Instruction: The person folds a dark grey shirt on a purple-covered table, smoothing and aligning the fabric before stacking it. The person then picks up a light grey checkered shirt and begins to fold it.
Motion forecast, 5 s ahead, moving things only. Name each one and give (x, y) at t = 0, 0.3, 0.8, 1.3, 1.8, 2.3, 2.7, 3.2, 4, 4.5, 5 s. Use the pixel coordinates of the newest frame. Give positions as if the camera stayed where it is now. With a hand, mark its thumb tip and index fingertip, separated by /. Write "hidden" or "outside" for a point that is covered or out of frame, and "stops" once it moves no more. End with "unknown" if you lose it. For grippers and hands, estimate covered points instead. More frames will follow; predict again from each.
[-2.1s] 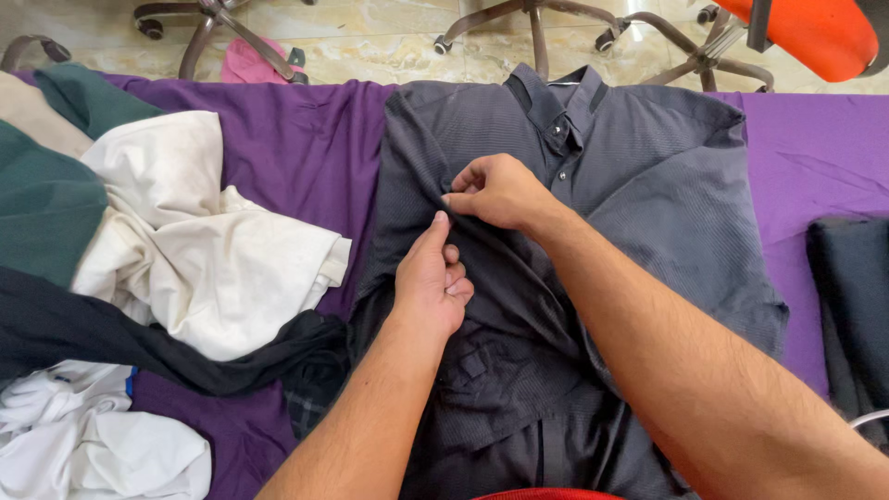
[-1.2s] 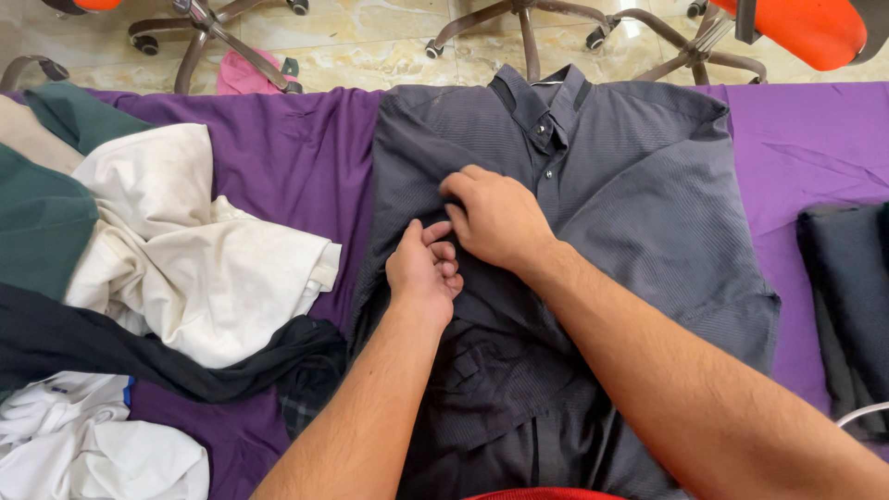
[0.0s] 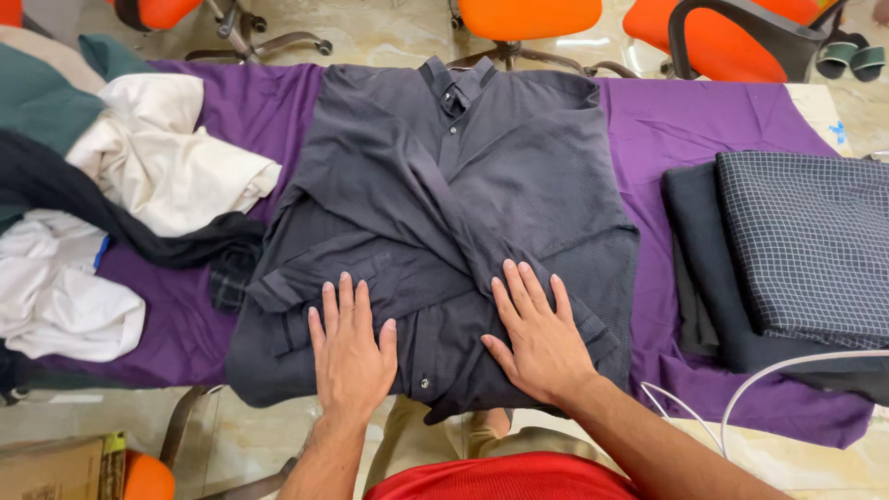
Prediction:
dark grey button-up shirt: (444, 229) (445, 228) (452, 213) (458, 215) (437, 226) (441, 233) (441, 240) (445, 232) (442, 238) (465, 213) (465, 213)
left hand: (390, 324)/(357, 284) (337, 346)/(289, 320) (344, 326)/(308, 290) (471, 335)/(473, 321) (491, 340)/(489, 327) (521, 287)/(520, 276) (500, 317)/(494, 306) (403, 204)/(436, 204) (281, 242)/(311, 234) (363, 353)/(332, 310) (327, 350)/(295, 316)
right hand: (487, 339)/(501, 280) (512, 338)/(532, 285) (571, 297)/(582, 278) (629, 276)/(625, 265) (601, 321)/(606, 274) (527, 338)/(523, 285) (504, 263)/(502, 254) (437, 281)/(448, 234) (535, 340)/(582, 299) (533, 350)/(563, 299) (452, 378)/(443, 344)

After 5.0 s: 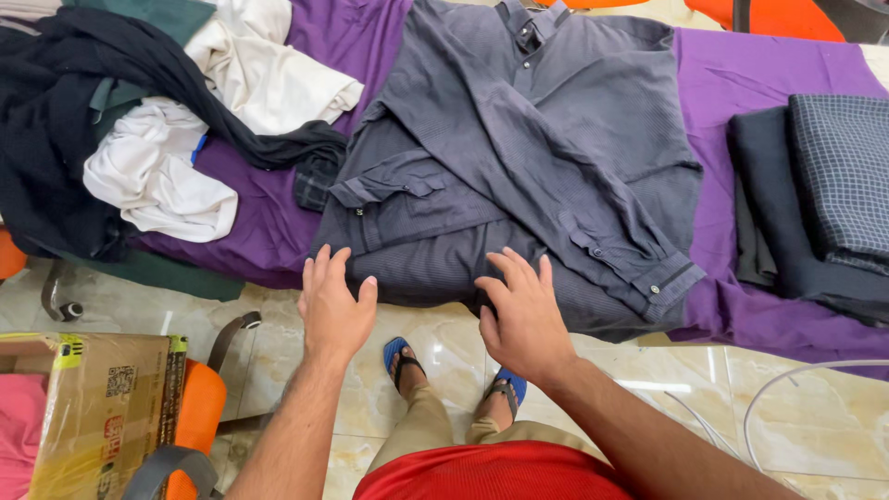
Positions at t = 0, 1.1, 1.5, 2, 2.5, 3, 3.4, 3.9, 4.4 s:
dark grey button-up shirt: (517, 174) (517, 174) (517, 174) (529, 166) (516, 193) (522, 182) (522, 200) (531, 185) (554, 172)
black garment with plaid cuff: (76, 76) (75, 92) (76, 90) (152, 71) stops
left hand: (370, 283)/(343, 250) (326, 179)/(326, 163) (272, 139)/(212, 93) (373, 168)/(362, 149) (396, 119)/(376, 110) (397, 96)/(395, 99) (472, 96)/(468, 78) (520, 153)/(499, 106) (496, 325)/(490, 278)
right hand: (487, 314)/(481, 282) (334, 262)/(338, 171) (316, 248)/(338, 193) (342, 284)/(356, 244) (373, 261)/(368, 264) (347, 262)/(403, 247) (445, 330)/(454, 327) (493, 390)/(493, 371) (473, 217)/(470, 192)

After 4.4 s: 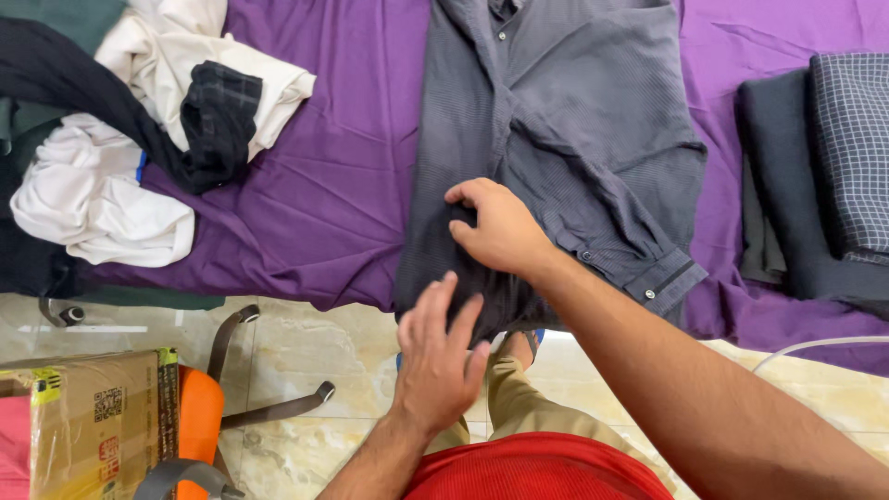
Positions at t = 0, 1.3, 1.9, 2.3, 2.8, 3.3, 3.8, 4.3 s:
dark grey button-up shirt: (542, 160) (508, 181) (518, 203) (513, 214) (528, 200) (512, 180) (535, 145) (527, 137)
left hand: (485, 345)/(475, 295) (433, 351)/(427, 332) (432, 382)/(425, 374) (428, 390)/(425, 363) (435, 417)/(410, 416) (439, 260)/(441, 229) (442, 259)/(432, 206) (497, 178)/(476, 128)
right hand: (453, 225)/(447, 195) (439, 341)/(449, 317) (439, 393)/(446, 377) (447, 396)/(438, 386) (463, 411)/(450, 394) (436, 278)/(429, 239) (444, 202)/(461, 153) (451, 167)/(453, 110)

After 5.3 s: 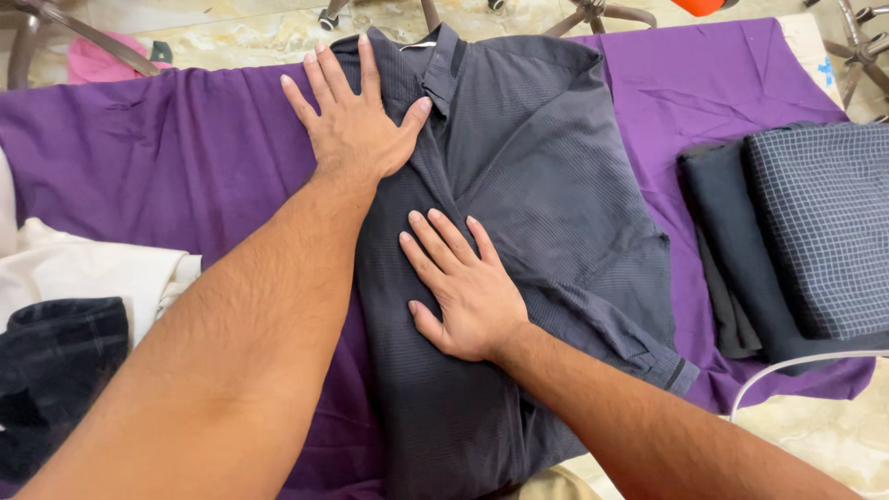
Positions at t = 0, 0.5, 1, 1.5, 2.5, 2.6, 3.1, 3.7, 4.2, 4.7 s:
dark grey button-up shirt: (507, 257) (523, 311) (506, 348) (484, 304) (483, 304) (476, 305) (464, 279) (467, 314) (448, 293) (441, 288)
left hand: (424, 101)/(357, 38) (475, 464)/(427, 393) (591, 457)/(600, 418) (588, 253)/(636, 225) (506, 225)/(525, 205) (503, 215)/(517, 199) (504, 212)/(516, 194) (500, 158)/(458, 119) (460, 133)/(442, 101) (482, 87)/(484, 96)
right hand: (412, 309)/(404, 235) (421, 353)/(424, 284) (634, 452)/(694, 397) (622, 449)/(652, 394) (616, 496)/(631, 438) outside/(647, 440) outside/(624, 485) (534, 389)/(578, 361) (490, 406)/(519, 390) (497, 240)/(524, 168)

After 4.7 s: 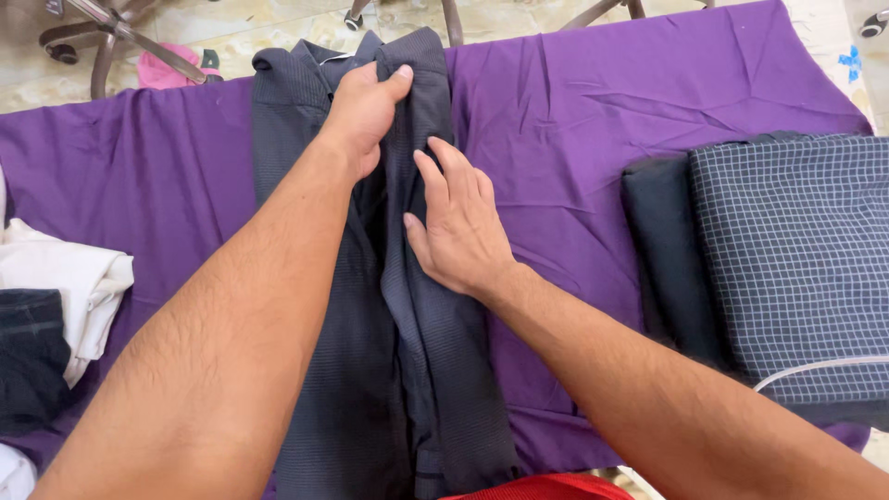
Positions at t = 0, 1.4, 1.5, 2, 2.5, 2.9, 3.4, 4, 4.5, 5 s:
dark grey button-up shirt: (378, 271) (385, 278) (386, 282) (382, 335) (392, 340) (402, 339) (396, 379) (384, 276) (390, 245) (391, 224)
left hand: (407, 75)/(416, 83) (467, 143)/(431, 80) (458, 146)/(430, 83) (461, 430)/(434, 363) (370, 470)/(286, 439) (349, 471)/(328, 445) outside/(273, 493) (180, 362)/(212, 347) (296, 285)/(276, 262) (291, 256)/(310, 247)
right hand: (410, 224)/(423, 153) (405, 244)/(414, 178) (405, 248)/(414, 179) (449, 436)/(450, 358) (476, 465)/(532, 414) (490, 476)/(501, 435) outside/(534, 451) (564, 272)/(530, 239) (486, 256)/(492, 243) (465, 220)/(444, 231)

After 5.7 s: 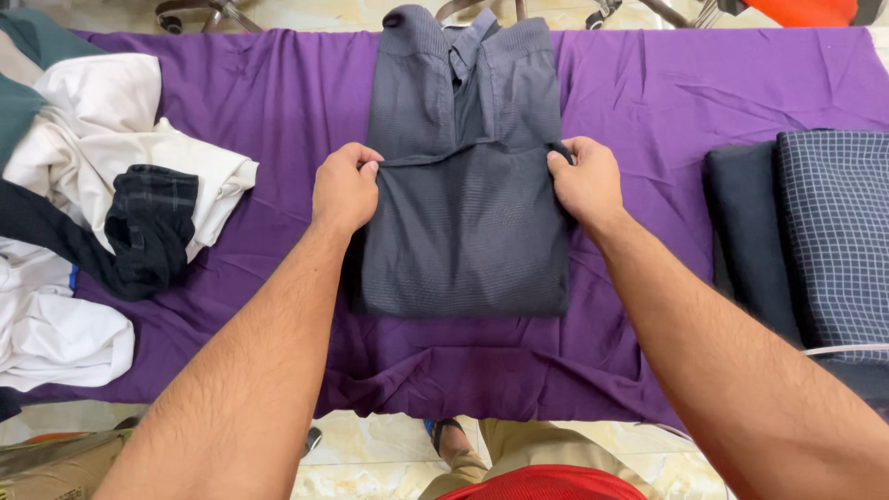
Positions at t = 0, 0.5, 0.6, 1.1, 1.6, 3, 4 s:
dark grey button-up shirt: (468, 174) (468, 189) (468, 193) (452, 183) (472, 185) (469, 149) (471, 261)
left hand: (373, 162)/(377, 161) (438, 206)/(425, 164) (443, 200)/(439, 174) (428, 184)/(438, 160) (431, 222)/(424, 165) (367, 148)/(380, 130) (347, 364)/(359, 303)
right hand: (553, 155)/(552, 154) (504, 184)/(505, 142) (477, 197)/(469, 163) (471, 184)/(463, 149) (493, 216)/(505, 160) (547, 117)/(536, 123) (600, 369)/(570, 294)

